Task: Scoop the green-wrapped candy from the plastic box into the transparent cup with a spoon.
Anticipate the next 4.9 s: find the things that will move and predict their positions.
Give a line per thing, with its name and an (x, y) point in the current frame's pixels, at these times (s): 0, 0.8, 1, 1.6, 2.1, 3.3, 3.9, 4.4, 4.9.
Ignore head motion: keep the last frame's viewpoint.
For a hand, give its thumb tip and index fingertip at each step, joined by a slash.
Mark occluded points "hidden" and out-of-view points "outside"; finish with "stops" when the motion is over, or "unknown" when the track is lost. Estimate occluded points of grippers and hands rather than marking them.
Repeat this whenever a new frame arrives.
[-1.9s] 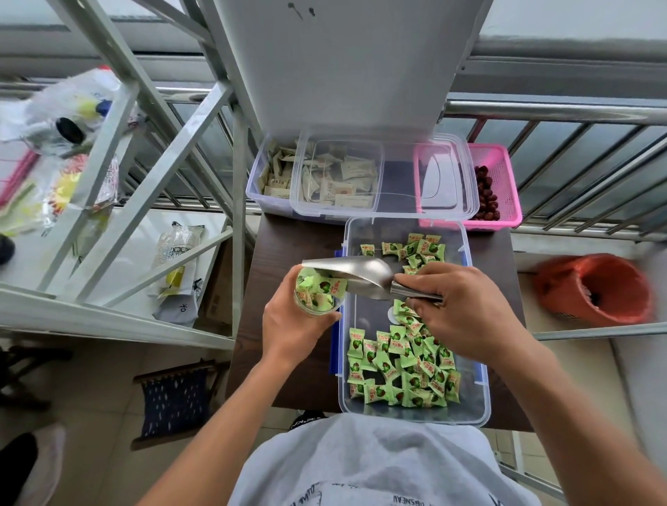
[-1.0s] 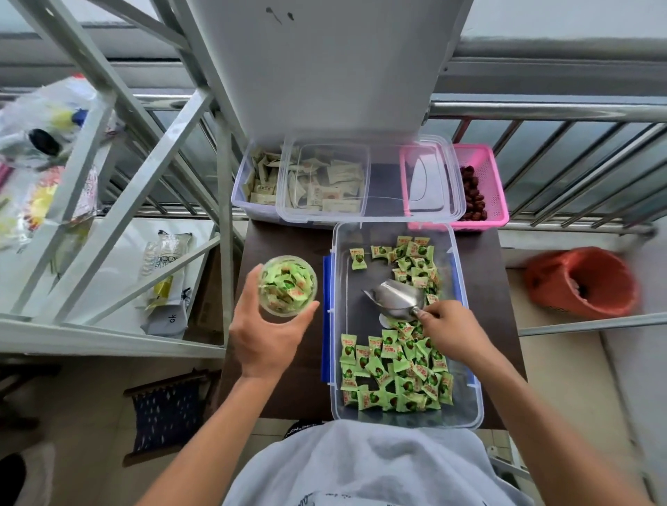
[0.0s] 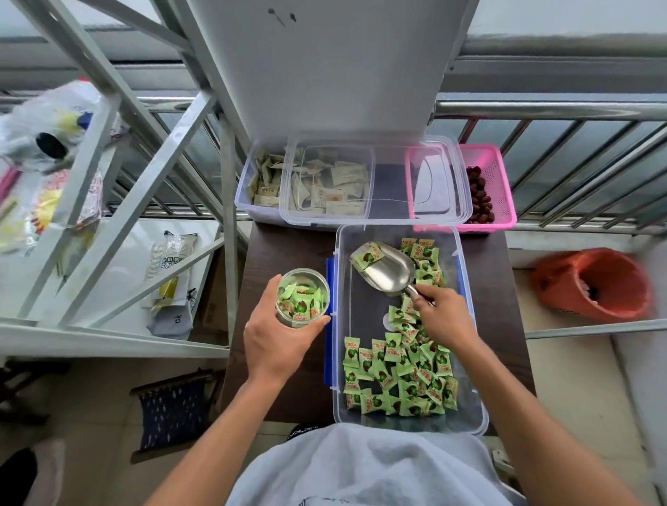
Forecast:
transparent plastic cup: (302, 297) (302, 302) (299, 304) (297, 293) (302, 289) (303, 297) (304, 298) (297, 295) (287, 288)
metal scoop: (389, 271) (339, 308) (346, 297) (409, 292) (394, 268) (390, 265) (345, 276) (360, 259) (429, 256)
green-wrapped candy: hidden (382, 255) (382, 255) (382, 255) (383, 249) (361, 254) (301, 284) hidden hidden
left hand: (327, 317)/(279, 275) (329, 322)/(284, 278) (327, 318)/(290, 283) (326, 312)/(278, 275) (330, 308)/(282, 271) (331, 317)/(282, 275) (334, 316)/(297, 281) (324, 311)/(286, 282) (314, 302)/(273, 274)
right hand: (415, 293)/(407, 296) (384, 296)/(378, 310) (394, 292)/(385, 304) (429, 306)/(426, 308) (403, 298)/(395, 304) (418, 298)/(408, 292) (397, 294)/(381, 271) (407, 284)/(398, 259) (445, 291)/(443, 306)

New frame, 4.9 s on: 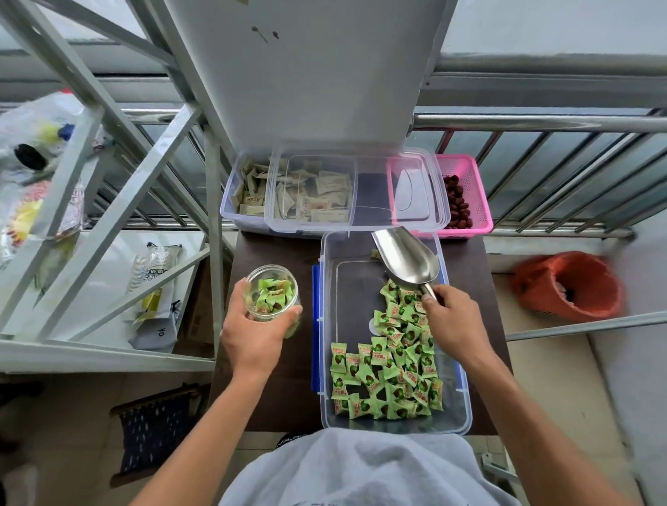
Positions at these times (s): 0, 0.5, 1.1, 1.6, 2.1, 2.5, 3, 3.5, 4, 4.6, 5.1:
transparent plastic cup: (272, 294) (283, 301) (284, 302) (282, 300) (284, 302) (276, 300) (283, 297) (290, 305) (285, 301) (275, 301) (290, 301)
metal scoop: (410, 260) (400, 295) (390, 276) (377, 280) (359, 283) (360, 279) (374, 277) (339, 288) (332, 271) (398, 332) (395, 306)
bunch of green-wrapped candies: hidden hidden (367, 256) (345, 259) (342, 257) (343, 269) (354, 267) (309, 286) hidden hidden hidden
left hand: (299, 308)/(258, 281) (310, 317)/(269, 287) (310, 320)/(276, 291) (309, 318)/(275, 288) (311, 321)/(278, 292) (303, 318)/(269, 288) (309, 318)/(270, 282) (319, 325)/(279, 281) (308, 322)/(276, 290) (298, 319)/(263, 287) (313, 322)/(269, 280)
right hand: (426, 293)/(424, 308) (415, 314)/(418, 319) (407, 305)/(405, 307) (398, 307)/(395, 315) (378, 311)/(379, 318) (373, 303)/(375, 307) (395, 306)/(388, 301) (380, 302)/(367, 284) (375, 295)/(365, 271) (421, 342)/(430, 356) (412, 331)/(415, 341)

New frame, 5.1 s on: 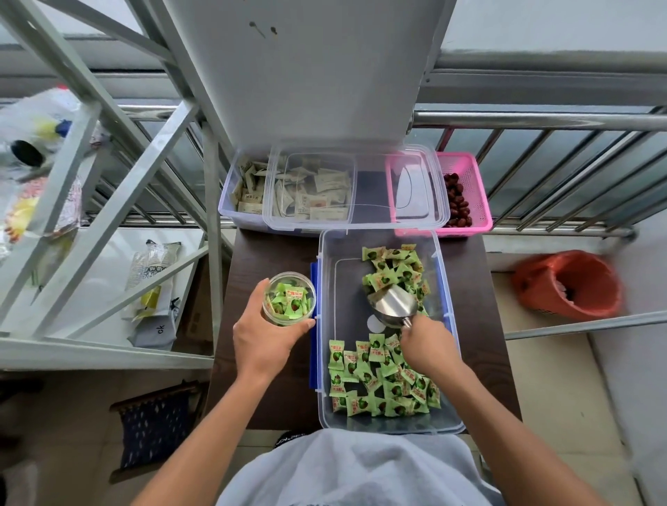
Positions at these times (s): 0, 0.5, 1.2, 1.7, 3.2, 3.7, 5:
transparent plastic cup: (289, 299) (287, 302) (293, 301) (289, 297) (294, 300) (292, 303) (274, 281)
metal scoop: (394, 305) (375, 292) (348, 284) (376, 264) (376, 282) (331, 291) (400, 313)
bunch of green-wrapped candies: hidden hidden hidden hidden (357, 272) (311, 295) hidden
left hand: (312, 321)/(268, 279) (310, 324)/(266, 281) (318, 323)/(286, 278) (314, 320)/(271, 277) (317, 322)/(275, 278) (321, 318)/(294, 287) (304, 292)/(254, 268)
right hand: (411, 330)/(414, 340) (391, 320)/(390, 327) (386, 309)/(377, 285) (405, 303)/(403, 285) (404, 309)/(395, 304) (367, 292)/(371, 300) (420, 316)/(428, 328)

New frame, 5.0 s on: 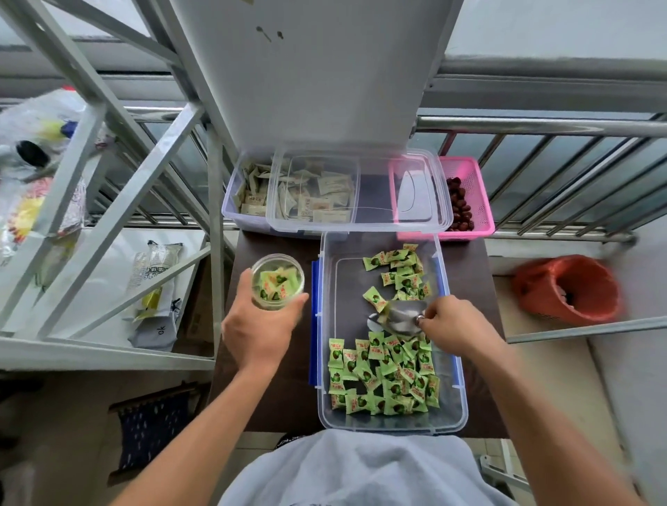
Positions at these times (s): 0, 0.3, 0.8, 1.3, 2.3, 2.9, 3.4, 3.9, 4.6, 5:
transparent plastic cup: (277, 283) (297, 293) (291, 299) (294, 297) (283, 299) (280, 296) (279, 285) (262, 282) (286, 298) (286, 300)
metal scoop: (402, 316) (381, 294) (359, 275) (367, 274) (319, 293) (338, 269) (385, 291) (402, 304) (388, 278) (375, 280)
green-wrapped candy: (375, 298) (356, 275) (342, 258) (335, 257) (279, 290) hidden hidden hidden hidden hidden
green-wrapped candy: hidden hidden hidden hidden hidden hidden (371, 261) (371, 261) (367, 252) (350, 256)
left hand: (307, 294)/(257, 270) (323, 309)/(270, 275) (319, 311)/(265, 282) (319, 310)/(268, 278) (309, 312)/(282, 286) (303, 305)/(272, 291) (300, 300)/(262, 275) (286, 289)/(246, 272) (309, 317)/(264, 281) (307, 319)/(265, 285)
right hand: (422, 319)/(430, 331) (406, 316)/(402, 320) (378, 299)/(375, 295) (404, 300)/(397, 283) (362, 304)/(352, 299) (378, 277)/(370, 275) (414, 295)/(413, 292) (427, 311)/(425, 313) (404, 299)/(406, 310) (396, 307)/(395, 301)

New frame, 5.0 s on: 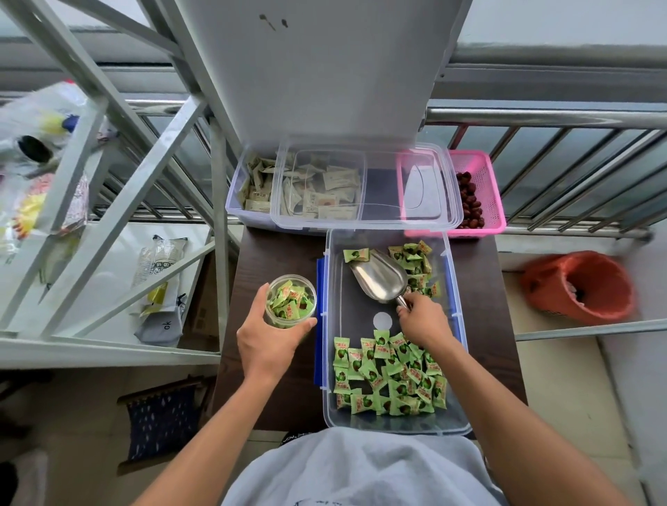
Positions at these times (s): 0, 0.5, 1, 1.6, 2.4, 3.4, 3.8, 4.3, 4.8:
metal scoop: (381, 279) (366, 273) (365, 281) (349, 275) (385, 270) (418, 323) (407, 278) (398, 292) (389, 281)
green-wrapped candy: (356, 255) (347, 259) (327, 269) hidden hidden hidden hidden hidden hidden
left hand: (313, 319)/(269, 284) (315, 318)/(269, 282) (319, 322)/(272, 282) (322, 325)/(280, 285) (309, 310)/(259, 278) (313, 304)/(265, 272) (308, 313)/(264, 284) (317, 317)/(274, 283) (314, 320)/(267, 284)
right hand: (403, 307)/(402, 301) (387, 299)/(387, 310) (409, 307)/(400, 286) (405, 294)/(392, 274) (421, 302)/(420, 278) (441, 335)/(446, 344) (415, 308)/(415, 315) (425, 326)/(417, 327) (418, 318)/(409, 306)

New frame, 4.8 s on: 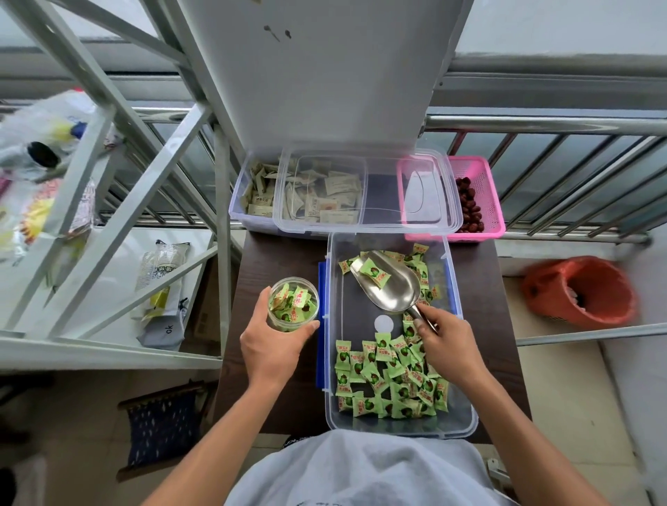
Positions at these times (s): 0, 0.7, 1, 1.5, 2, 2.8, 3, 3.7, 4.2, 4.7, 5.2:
transparent plastic cup: (293, 304) (297, 304) (289, 294) (278, 279) (285, 294) (294, 299) (301, 299) (288, 295) (283, 285) (277, 290) (284, 291)
metal scoop: (391, 284) (333, 291) (359, 263) (397, 302) (366, 275) (387, 283) (362, 285) (369, 259) (395, 298) (365, 278) (375, 282)
left hand: (317, 322)/(271, 286) (326, 322)/(291, 284) (315, 314)/(276, 280) (303, 298)/(257, 266) (309, 314)/(265, 280) (318, 321)/(273, 281) (327, 321)/(282, 276) (313, 312)/(277, 279) (309, 302)/(276, 274) (303, 305)/(263, 278) (307, 309)/(259, 276)
right hand: (419, 320)/(411, 308) (386, 314)/(369, 292) (406, 297)/(397, 270) (423, 321)/(418, 333) (388, 301)/(385, 305) (421, 320)/(416, 301) (410, 315)/(399, 290) (412, 295)/(405, 268) (427, 317)/(423, 312) (388, 304)/(385, 312) (388, 309)/(389, 325)

